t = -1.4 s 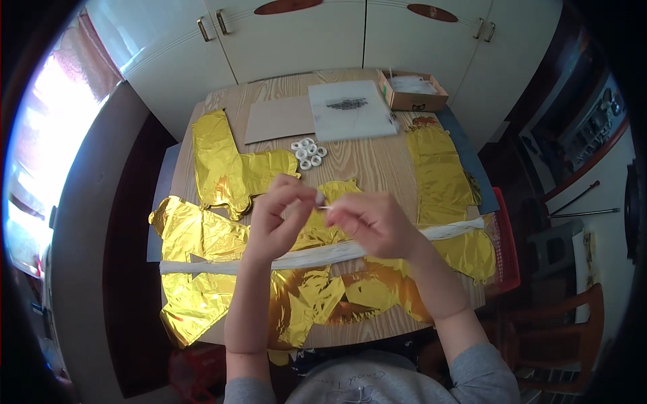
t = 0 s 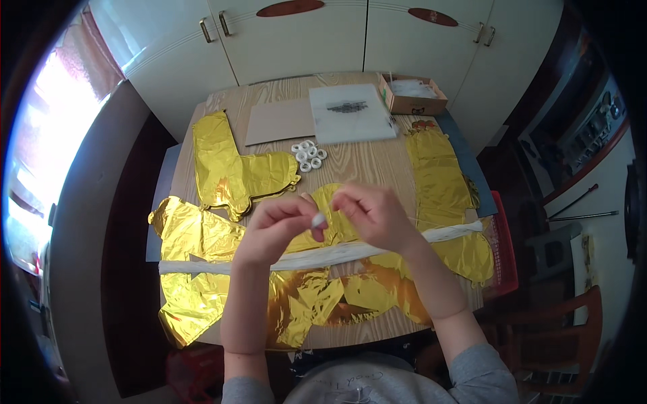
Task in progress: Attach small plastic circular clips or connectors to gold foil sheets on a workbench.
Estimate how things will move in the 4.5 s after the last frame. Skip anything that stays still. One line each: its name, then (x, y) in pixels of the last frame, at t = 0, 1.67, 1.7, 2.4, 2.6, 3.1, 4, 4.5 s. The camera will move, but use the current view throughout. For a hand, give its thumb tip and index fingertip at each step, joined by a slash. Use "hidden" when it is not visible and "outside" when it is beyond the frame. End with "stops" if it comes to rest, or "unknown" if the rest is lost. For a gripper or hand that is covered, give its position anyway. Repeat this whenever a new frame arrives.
white ribbon coil: (318, 220) (320, 203) (319, 198) (319, 179) (321, 183) (334, 200) (313, 184) (331, 200)
left hand: (308, 223)/(321, 222) (315, 212)/(329, 203) (313, 208)/(328, 197) (313, 203)/(318, 170) (314, 204)/(324, 176) (327, 212)/(337, 196) (311, 193)/(320, 179) (327, 211)/(334, 204)
right hand: (336, 209)/(336, 210) (337, 203)/(336, 198) (335, 204)/(334, 200) (340, 212)/(345, 210) (343, 207)/(351, 205) (344, 204)/(352, 198) (332, 208)/(336, 206) (337, 206)/(344, 201)

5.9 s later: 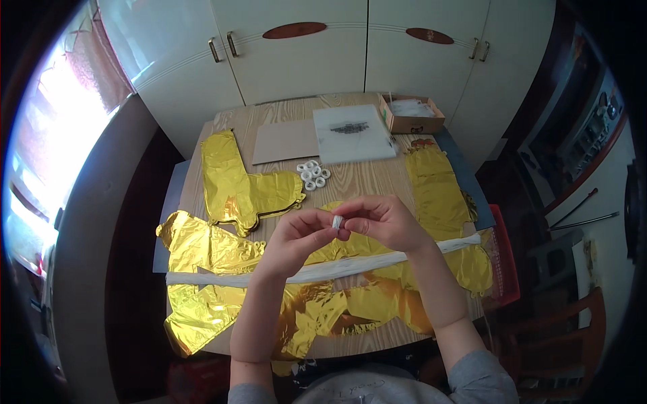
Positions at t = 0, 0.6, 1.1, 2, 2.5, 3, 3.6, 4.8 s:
white ribbon coil: (337, 222) (328, 184) (319, 177) (316, 176) hidden hidden hidden hidden
white ribbon coil: hidden hidden hidden hidden hidden hidden (328, 261) (343, 230)
left hand: (333, 231)/(343, 225) (293, 197)/(287, 192) (275, 191)/(273, 189) (275, 190)/(272, 188) (317, 245)/(317, 241) (323, 264)/(322, 258) (321, 260)/(319, 255) (337, 232)/(336, 235)
right hand: (348, 224)/(337, 215) (333, 180)/(330, 177) (320, 179)/(321, 177) (318, 180)/(318, 179) (350, 253)/(350, 248) (353, 258)/(353, 253) (335, 261)/(333, 258) (337, 251)/(330, 251)

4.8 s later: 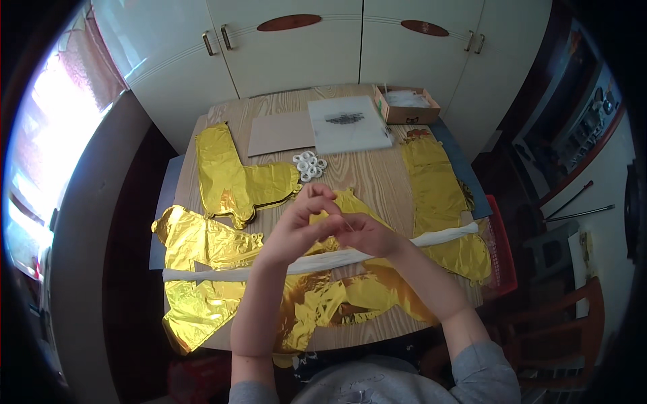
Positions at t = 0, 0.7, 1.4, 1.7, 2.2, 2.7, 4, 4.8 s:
white ribbon coil: (342, 219) (340, 192) (309, 206) (314, 185) (327, 219) (311, 203) (337, 225) (331, 199)
left hand: (337, 221)/(335, 224) (285, 201)/(287, 218) (308, 197)/(306, 198) (309, 192)/(317, 193) (317, 211)/(323, 214) (311, 204)/(320, 203) (328, 225)/(338, 221) (327, 211)/(337, 210)
right hand: (337, 241)/(330, 240) (370, 184)/(364, 193) (339, 229)/(335, 233) (328, 231)/(326, 235) (339, 223)/(333, 223) (335, 221)/(334, 221) (347, 209)/(345, 209) (336, 228)/(335, 227)

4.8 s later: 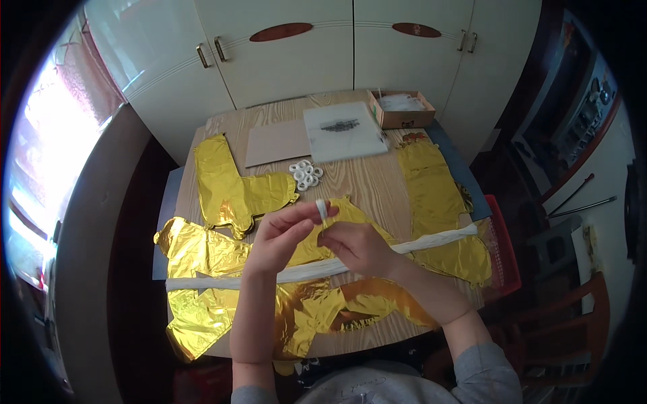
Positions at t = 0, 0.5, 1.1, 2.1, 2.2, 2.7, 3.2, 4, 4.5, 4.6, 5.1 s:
white ribbon coil: (321, 209) (327, 228) (336, 230) (336, 219) (335, 219) (326, 229) (321, 177) (311, 167) (310, 168) (310, 167) hidden
left hand: (317, 221)/(327, 220) (319, 229)/(326, 228) (330, 236)/(339, 233) (337, 231)/(338, 225) (334, 231)/(336, 225) (323, 231)/(321, 224) (295, 184)/(295, 175) (303, 171)/(299, 158) (303, 177)/(304, 162) (298, 177)/(299, 161) (308, 253)/(307, 249)
right hand: (327, 238)/(327, 236) (337, 227)/(337, 225) (343, 215)/(344, 212) (341, 219)/(349, 213) (342, 223)/(344, 217) (334, 226)/(329, 223) (324, 174)/(324, 174) (316, 172)/(318, 169) (316, 170)/(317, 167) (318, 166)/(318, 163) (334, 253)/(332, 250)

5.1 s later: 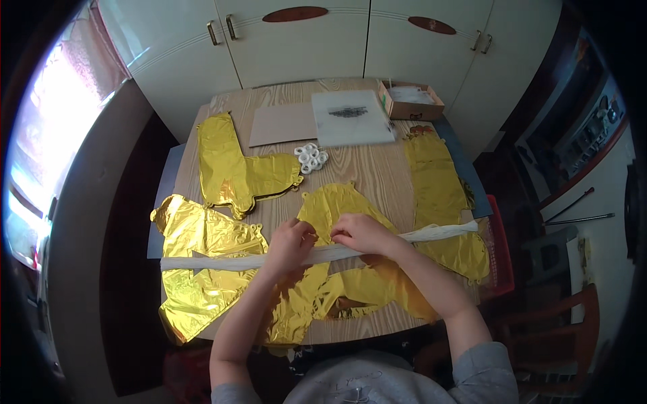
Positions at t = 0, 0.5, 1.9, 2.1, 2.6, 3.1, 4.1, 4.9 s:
white ribbon coil: hidden hidden (302, 206) (303, 199) (307, 181) (319, 222) (302, 220) (317, 188)
left hand: (311, 237)/(311, 233) (320, 249)/(318, 242) (269, 178)/(283, 164) (268, 168)/(264, 151) (297, 191)/(308, 174) (315, 212)/(323, 218) (302, 212)/(310, 218) (310, 192)/(321, 193)
right hand: (337, 239)/(335, 235) (333, 242)/(334, 240) (336, 217)/(332, 224) (339, 206)/(337, 218) (335, 223)/(332, 228) (337, 206)/(338, 208) (324, 217)/(323, 214) (325, 218)/(326, 219)

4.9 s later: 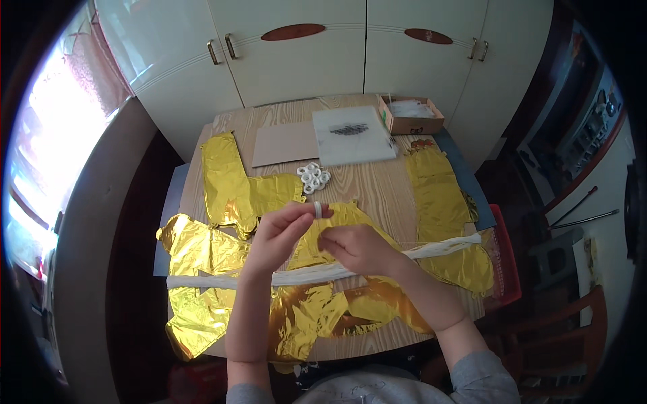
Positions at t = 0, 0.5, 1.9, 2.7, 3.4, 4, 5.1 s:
white ribbon coil: (317, 210) (319, 237) (329, 227) (331, 213) (323, 211) (327, 201) (325, 227)
left hand: (310, 215)/(322, 215) (310, 232)/(318, 236) (323, 233)/(331, 231) (327, 225)/(332, 216) (321, 218)/(331, 215) (327, 215)/(332, 200) (329, 233)/(318, 225)
right hand: (326, 239)/(328, 240) (329, 228)/(329, 228) (338, 215)/(338, 211) (336, 220)/(349, 218) (335, 212)/(335, 211) (334, 214)/(333, 210) (334, 229)/(331, 224)

